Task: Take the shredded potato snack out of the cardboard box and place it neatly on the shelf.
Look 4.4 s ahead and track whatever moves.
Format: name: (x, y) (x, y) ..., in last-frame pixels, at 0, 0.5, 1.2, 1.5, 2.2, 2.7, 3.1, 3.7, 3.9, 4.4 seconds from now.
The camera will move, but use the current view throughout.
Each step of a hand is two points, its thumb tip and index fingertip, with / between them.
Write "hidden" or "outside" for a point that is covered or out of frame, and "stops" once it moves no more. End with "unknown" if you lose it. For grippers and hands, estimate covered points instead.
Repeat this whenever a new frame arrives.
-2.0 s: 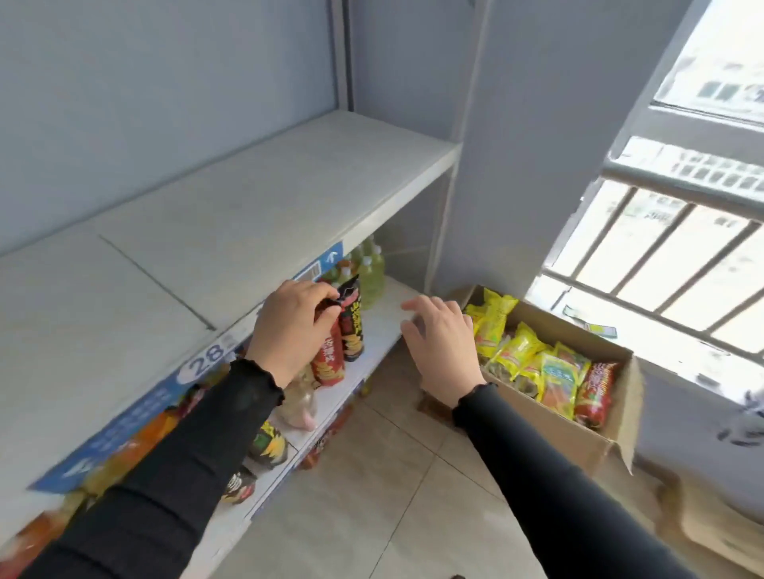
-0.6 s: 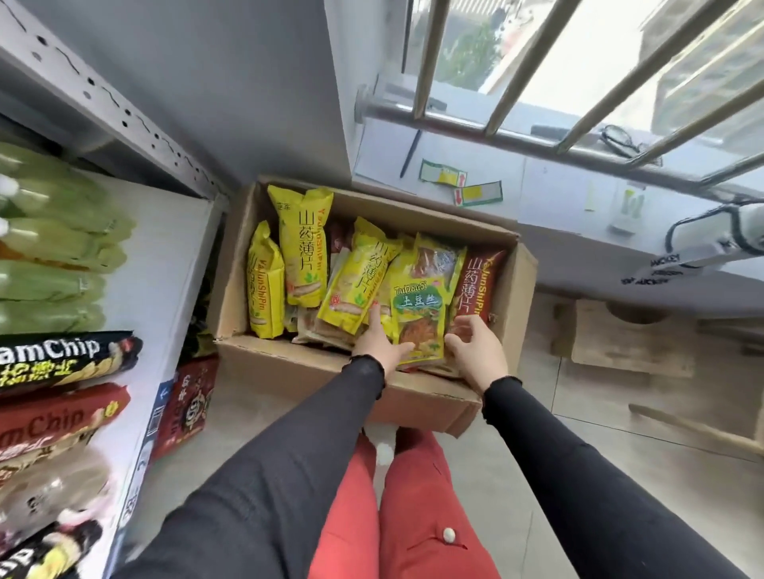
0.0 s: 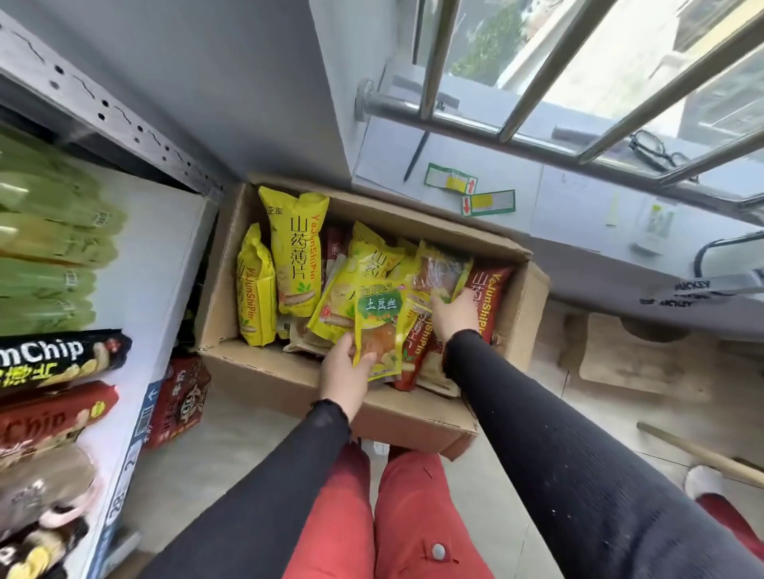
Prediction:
yellow-green shredded potato packet: (380, 330) (295, 314) hidden hidden hidden hidden hidden hidden hidden hidden
yellow-green shredded potato packet: (437, 279) (434, 277) outside hidden hidden hidden hidden hidden hidden hidden
left hand: (372, 353)/(363, 340) (302, 340)/(295, 319) outside unknown
right hand: (435, 296)/(458, 294) (427, 280)/(451, 279) outside unknown

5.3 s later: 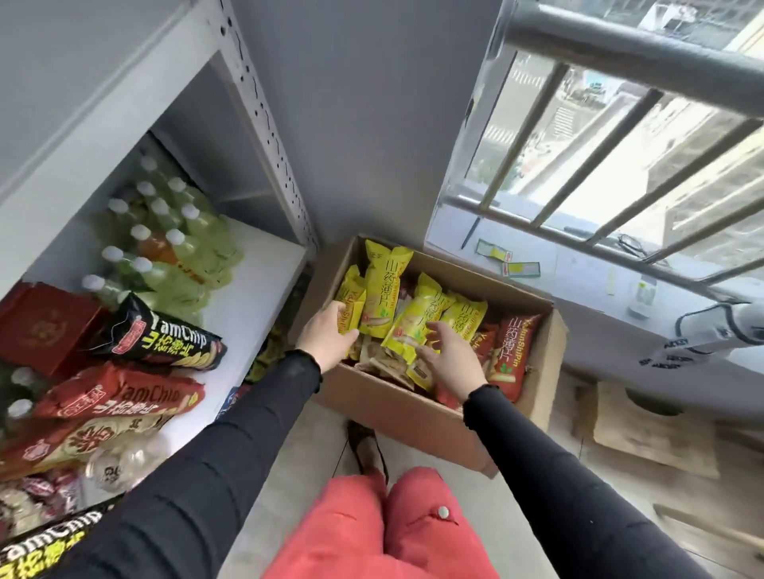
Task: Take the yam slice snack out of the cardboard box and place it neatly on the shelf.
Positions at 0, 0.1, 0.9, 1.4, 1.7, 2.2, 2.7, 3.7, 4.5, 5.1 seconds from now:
yellow yam slice bag: (350, 301) (350, 301) (361, 308) (326, 292) (164, 285) hidden hidden hidden hidden hidden
yellow yam slice bag: (383, 288) (383, 288) (391, 282) (372, 241) (223, 187) hidden hidden hidden hidden hidden
left hand: (356, 328)/(343, 305) (353, 321)/(340, 301) (355, 327)/(343, 312) (343, 294)/(322, 282) (176, 275)/(141, 257) unknown
right hand: (417, 345)/(427, 323) (412, 331)/(423, 315) (383, 302)/(394, 291) (369, 256)/(375, 244) (234, 205)/(231, 183) unknown

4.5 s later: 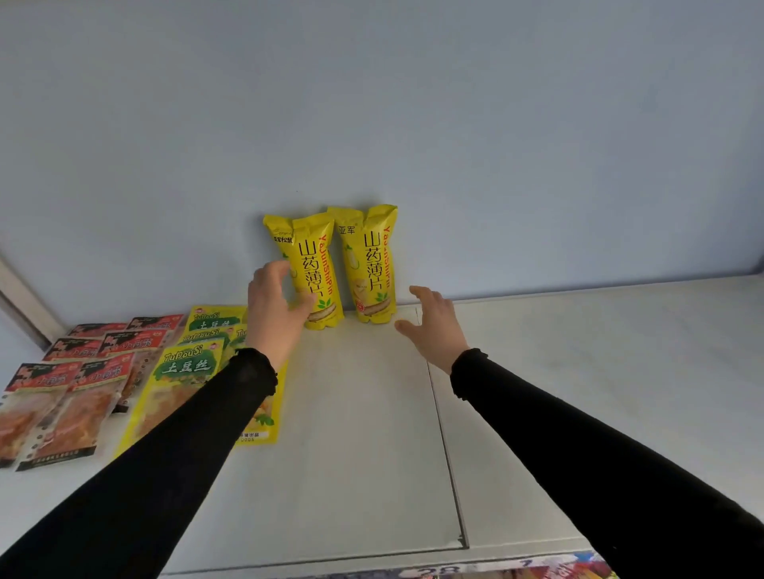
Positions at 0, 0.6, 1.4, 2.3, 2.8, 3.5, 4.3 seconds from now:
yellow yam slice bag: outside outside outside outside outside (606, 451) (311, 284)
yellow yam slice bag: outside outside outside outside outside (742, 416) (375, 282)
left hand: (316, 297)/(291, 269) (547, 489)/(550, 453) outside outside outside (638, 521)/(558, 430) (325, 312)/(305, 286)
right hand: (400, 323)/(413, 290) (651, 549)/(658, 504) outside outside outside (720, 491)/(723, 431) (377, 317)/(390, 301)

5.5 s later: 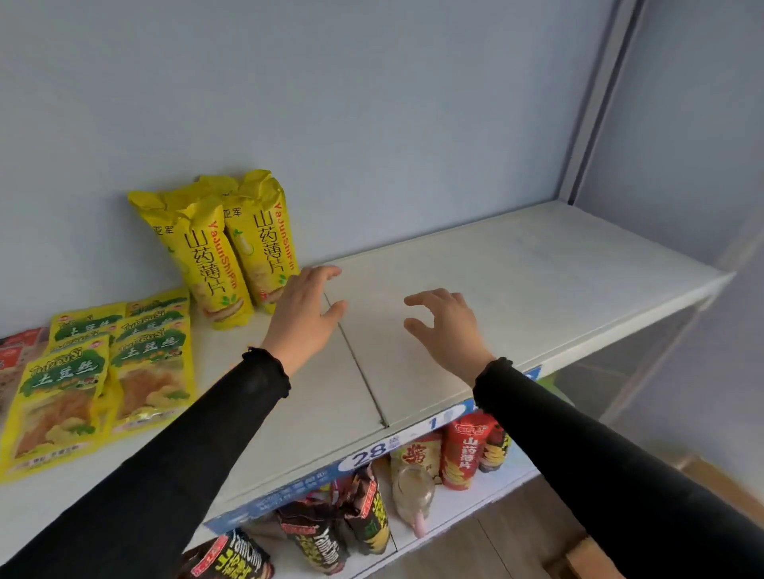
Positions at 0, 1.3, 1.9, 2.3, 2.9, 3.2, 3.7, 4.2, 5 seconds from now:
dark red yam slice bag: outside outside outside outside (738, 375) (556, 257) (355, 218) (319, 216) (296, 219)
dark red yam slice bag: outside outside outside outside (729, 352) (557, 246) (404, 227) (363, 232) (327, 231)
left hand: (341, 306)/(337, 277) outside outside outside (736, 395)/(683, 365) (558, 277)/(520, 261) (364, 235)/(336, 228) (345, 243)/(294, 244) (323, 256)/(277, 255)
right hand: (408, 320)/(407, 302) outside outside outside outside/(757, 369) (586, 275)/(583, 257) (418, 236)/(427, 225) (379, 233)/(387, 219) (347, 233)/(358, 219)

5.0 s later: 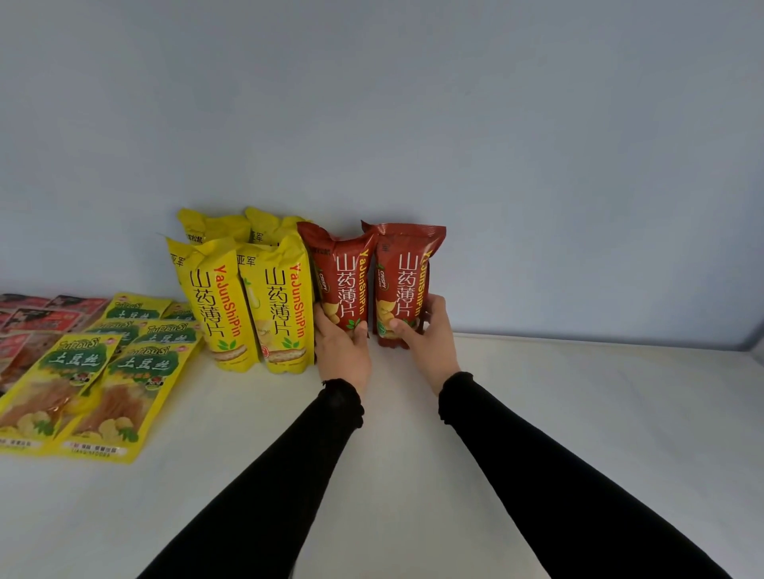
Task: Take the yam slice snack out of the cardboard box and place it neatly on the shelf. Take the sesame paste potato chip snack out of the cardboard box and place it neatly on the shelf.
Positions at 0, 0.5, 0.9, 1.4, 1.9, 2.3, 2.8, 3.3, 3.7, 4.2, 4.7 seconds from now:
red-beige sesame paste chip packet: outside outside outside outside outside outside outside outside outside outside (536, 346)
red-beige sesame paste chip packet: hidden hidden hidden hidden hidden hidden hidden outside outside outside (700, 410)
left hand: (363, 324)/(315, 307) (375, 362)/(340, 325) (423, 474)/(422, 416) outside outside outside outside outside outside outside (535, 394)/(523, 370)
right hand: (390, 313)/(416, 297) (404, 315)/(435, 292) (499, 457)/(525, 418) outside unknown

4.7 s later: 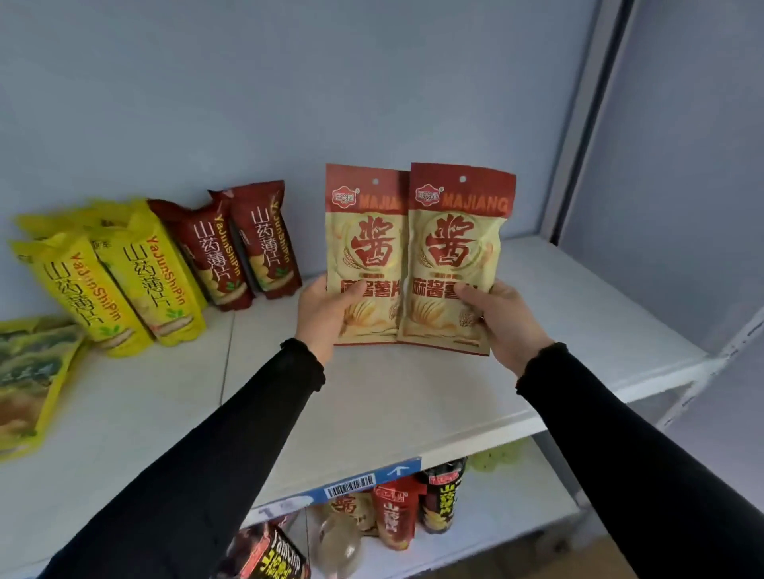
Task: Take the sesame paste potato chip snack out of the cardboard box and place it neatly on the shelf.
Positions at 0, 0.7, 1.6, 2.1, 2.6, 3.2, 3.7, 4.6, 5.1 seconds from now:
red-beige sesame paste chip packet: (366, 254) (323, 243) stops
red-beige sesame paste chip packet: (455, 258) (397, 222) (385, 224) stops
left hand: (368, 285)/(361, 274) (319, 253)/(317, 254) (326, 274)/(299, 269) (333, 282)/(300, 259) (428, 361)/(428, 332) outside outside outside outside
right hand: (457, 289)/(448, 283) (405, 245)/(402, 240) (396, 243)/(405, 237) (406, 249)/(427, 238) (489, 368)/(499, 345) outside outside outside outside

